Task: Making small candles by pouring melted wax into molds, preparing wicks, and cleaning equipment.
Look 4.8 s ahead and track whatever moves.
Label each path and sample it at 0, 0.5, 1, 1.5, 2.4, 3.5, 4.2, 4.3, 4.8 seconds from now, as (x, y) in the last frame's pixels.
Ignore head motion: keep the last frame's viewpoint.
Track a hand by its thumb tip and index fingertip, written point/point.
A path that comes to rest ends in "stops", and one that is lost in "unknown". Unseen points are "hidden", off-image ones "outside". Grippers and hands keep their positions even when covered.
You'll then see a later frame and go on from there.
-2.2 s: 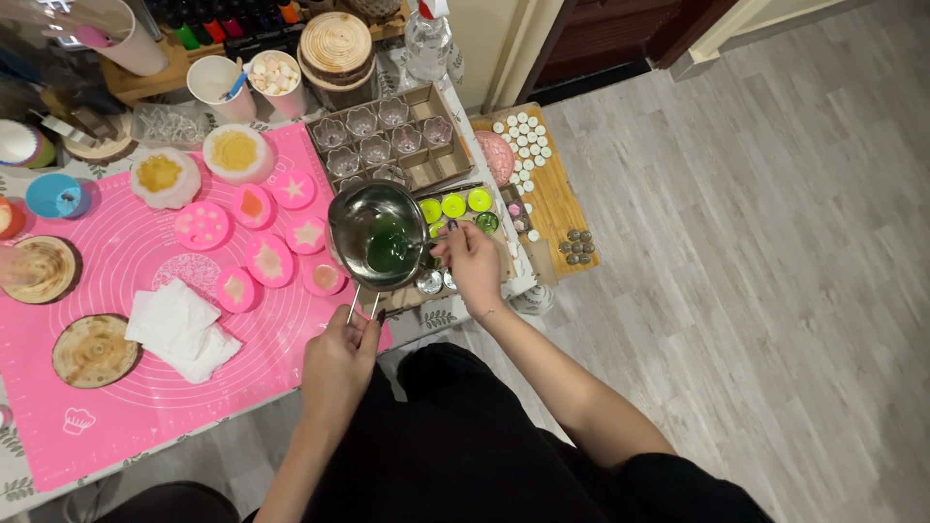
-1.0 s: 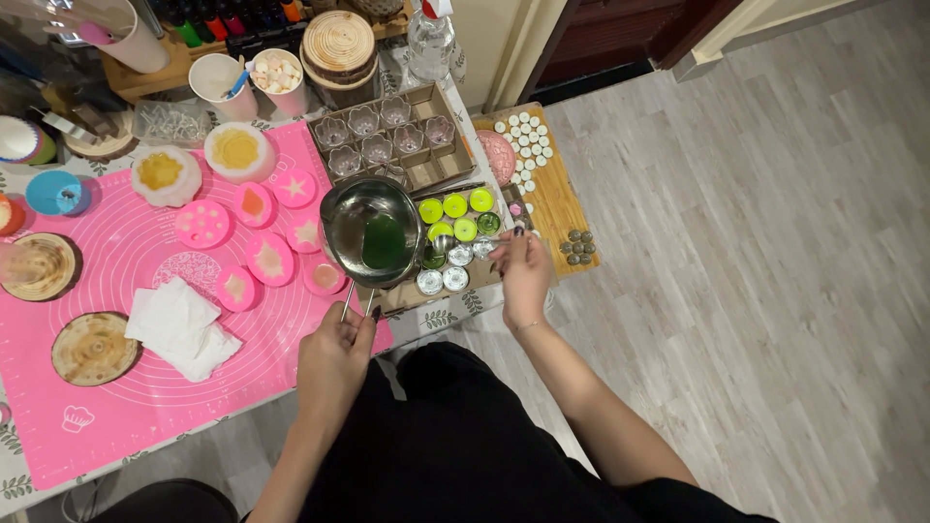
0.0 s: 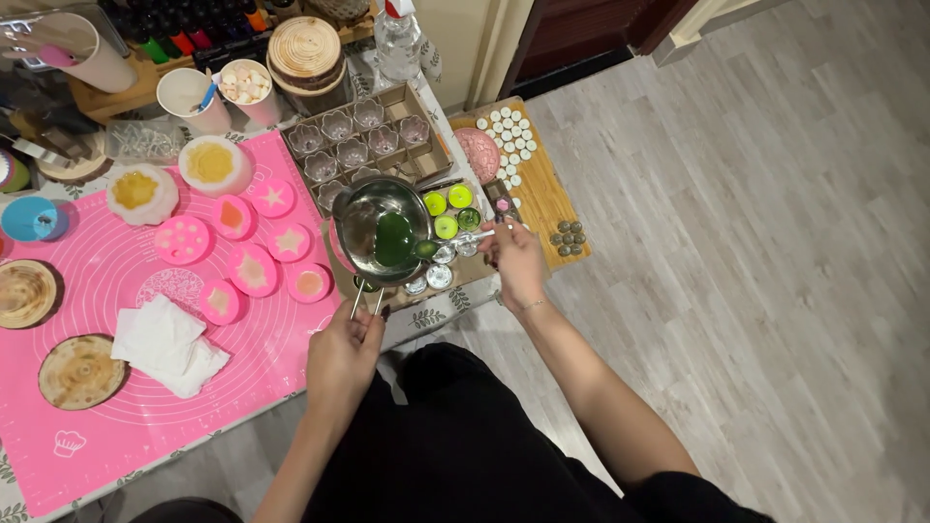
small metal spoon: (459, 241) (478, 247) (454, 232) (436, 243) (478, 243) (466, 236) (476, 229) (465, 228) (440, 241)
right hand: (496, 224)/(483, 230) (505, 247)/(492, 247) (497, 225)/(484, 227) (468, 225)/(455, 233) (501, 242)/(492, 243) (505, 226)/(493, 228) (509, 227)/(494, 230) (502, 223)/(488, 226) (473, 223)/(461, 232)

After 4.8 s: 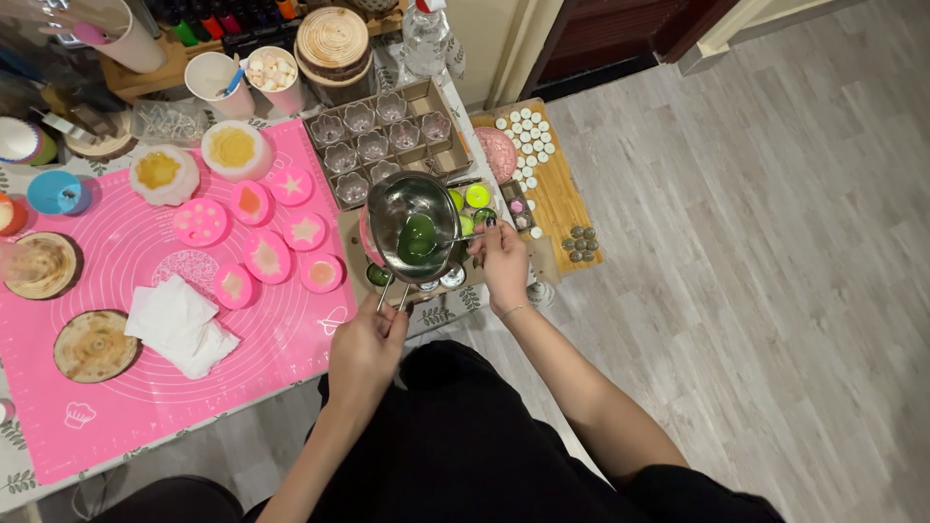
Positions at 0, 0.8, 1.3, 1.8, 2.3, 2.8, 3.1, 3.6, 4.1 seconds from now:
steel melting pot with wire handle: (411, 227) (386, 227) (409, 225) (444, 213) (432, 202) (430, 201) (433, 201) (441, 203) (440, 206)
small metal spoon: (455, 240) (493, 248) (480, 228) (481, 233) (506, 228) (518, 241) (525, 238) (480, 227) (513, 229)
left hand: (401, 315)/(389, 319) (386, 316)/(374, 323) (400, 312)/(390, 316) (425, 298)/(413, 297) (417, 286)/(407, 291) (413, 285)/(402, 291) (416, 285)/(405, 291) stops
right hand: (489, 224)/(476, 232) (525, 247)/(510, 251) (529, 217)/(513, 222) (514, 217)/(500, 225) (550, 217)/(534, 224) (553, 241)/(537, 244) (562, 238)/(544, 242) (513, 213)/(498, 217) (555, 224)/(538, 227)

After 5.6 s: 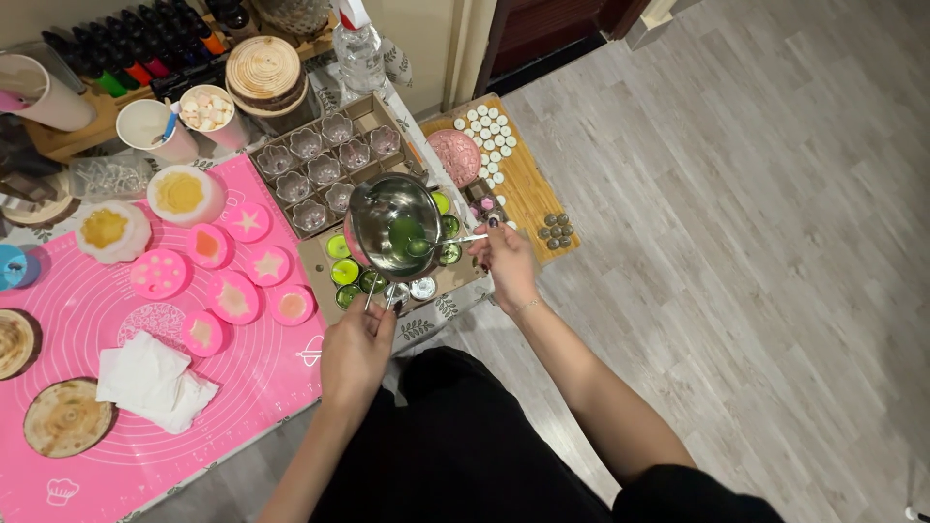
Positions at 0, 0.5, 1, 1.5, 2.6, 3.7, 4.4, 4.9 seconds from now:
steel melting pot with wire handle: (394, 227) (380, 228) (391, 229) (399, 229) (354, 238) (321, 264) (330, 267) (341, 267)
small metal spoon: (453, 241) (485, 244) (472, 235) (444, 247) (476, 244) (408, 270) (427, 289) (385, 257)
left hand: (390, 313)/(379, 319) (379, 314)/(368, 320) (386, 315)/(375, 321) (390, 317)/(378, 321) (357, 330)/(346, 336) (325, 354)/(314, 362) (332, 358)/(321, 365) (338, 358)/(326, 366)
right hand: (490, 226)/(477, 234) (519, 238)/(503, 245) (519, 229)/(502, 230) (480, 232)/(466, 240) (508, 237)/(494, 244) (448, 247)/(437, 259) (453, 281)/(443, 289) (417, 245)/(403, 250)

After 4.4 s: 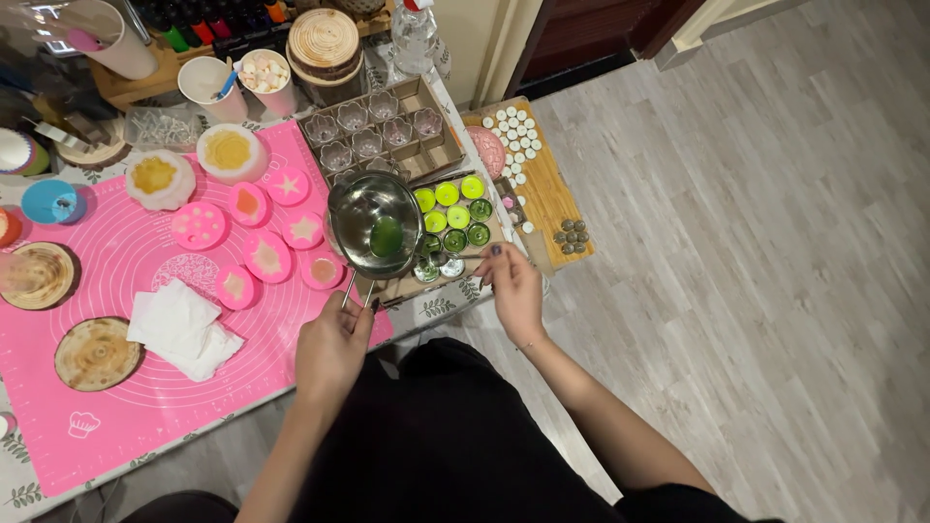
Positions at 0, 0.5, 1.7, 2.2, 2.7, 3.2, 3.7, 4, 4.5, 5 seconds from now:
steel melting pot with wire handle: (375, 225) (386, 226) (377, 220) (389, 222) (379, 220) (374, 220) (390, 217) (412, 228) (427, 234) (442, 237)
small metal spoon: (464, 257) (426, 224) (466, 261) (426, 223) (436, 238) (460, 266) (490, 240) (504, 255) (500, 268) (500, 268)
left hand: (368, 311)/(356, 317) (374, 312)/(360, 319) (372, 307)/(360, 312) (375, 308)/(360, 313) (371, 306)/(359, 312) (367, 306)/(355, 311) (376, 305)/(363, 309) (389, 310)/(377, 311) (398, 314)/(382, 314) (403, 318)/(394, 313)
right hand: (490, 252)/(478, 260) (458, 215)/(442, 219) (495, 258)/(482, 261) (453, 212)/(439, 219) (476, 222)/(463, 231) (494, 264)/(478, 270) (538, 239)/(517, 242) (552, 257)/(534, 260) (543, 267)/(524, 273) (541, 266)/(523, 270)

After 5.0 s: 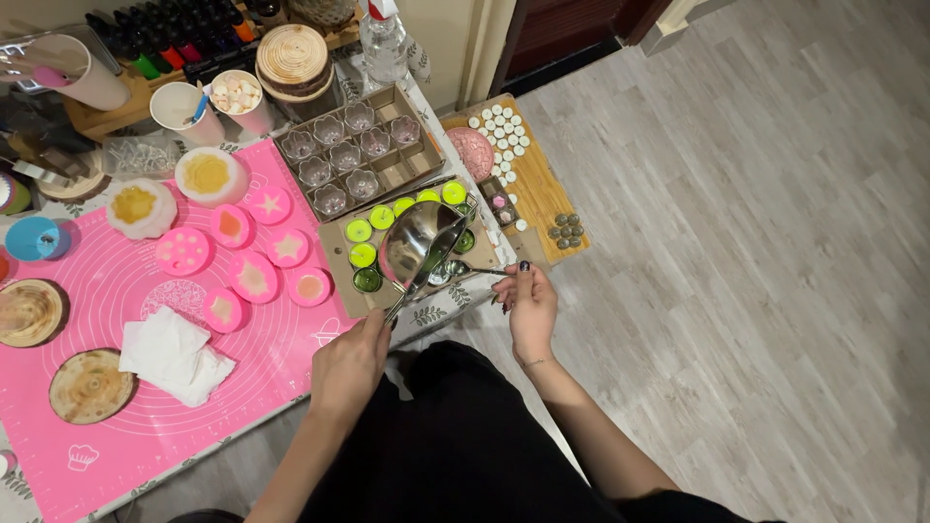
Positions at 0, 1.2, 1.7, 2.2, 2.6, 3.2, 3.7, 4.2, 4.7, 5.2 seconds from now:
steel melting pot with wire handle: (421, 245) (433, 248) (432, 248) (429, 248) (423, 244) (423, 243) (425, 243) (410, 244) (152, 288) (7, 420)
small metal spoon: (484, 272) (484, 273) (485, 275) (476, 276) (465, 283) (470, 279) (466, 282) (479, 276) (431, 272) (187, 321)
left hand: (387, 330)/(378, 326) (389, 333)/(377, 332) (390, 334)/(379, 333) (390, 334)/(378, 332) (386, 332)/(376, 330) (385, 331)/(374, 330) (386, 333)/(376, 329) (384, 333)/(373, 333) (216, 380)/(221, 396) (5, 506)/(60, 504)
right hand: (524, 267)/(507, 272) (519, 274)/(502, 277) (519, 274)/(502, 278) (503, 280)/(490, 279) (481, 301)/(474, 292) (491, 297)/(485, 288) (485, 300)/(479, 290) (523, 277)/(505, 280) (484, 260)/(469, 265) (228, 306)/(222, 310)

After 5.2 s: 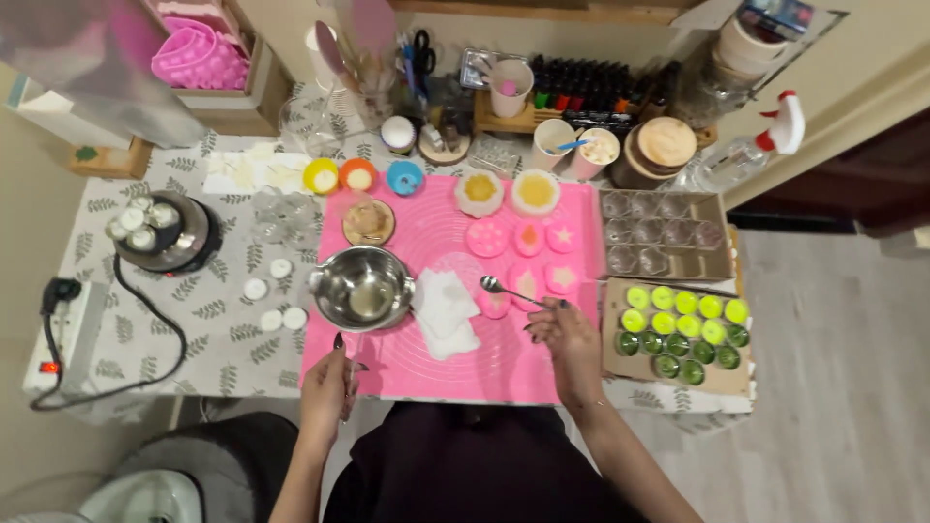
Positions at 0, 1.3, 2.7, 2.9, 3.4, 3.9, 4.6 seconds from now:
small metal spoon: (519, 296) (448, 306) (502, 302) (506, 313) (561, 287) (554, 289) (544, 310)
white paper tissue: (445, 304) (445, 304) (497, 286) (494, 284) (485, 269) (532, 259) (518, 283)
left hand: (337, 349)/(358, 369) (318, 318)/(300, 284) (467, 296)/(482, 279) (492, 300)/(500, 285) (482, 284)/(490, 283) (498, 258)/(534, 263) (533, 288)/(536, 290)
right hand: (562, 305)/(545, 303) (461, 315)/(460, 313) (526, 334)/(513, 320) (518, 335)/(509, 328) (573, 326)/(564, 319) (566, 327)/(550, 323) (563, 328)/(551, 324)

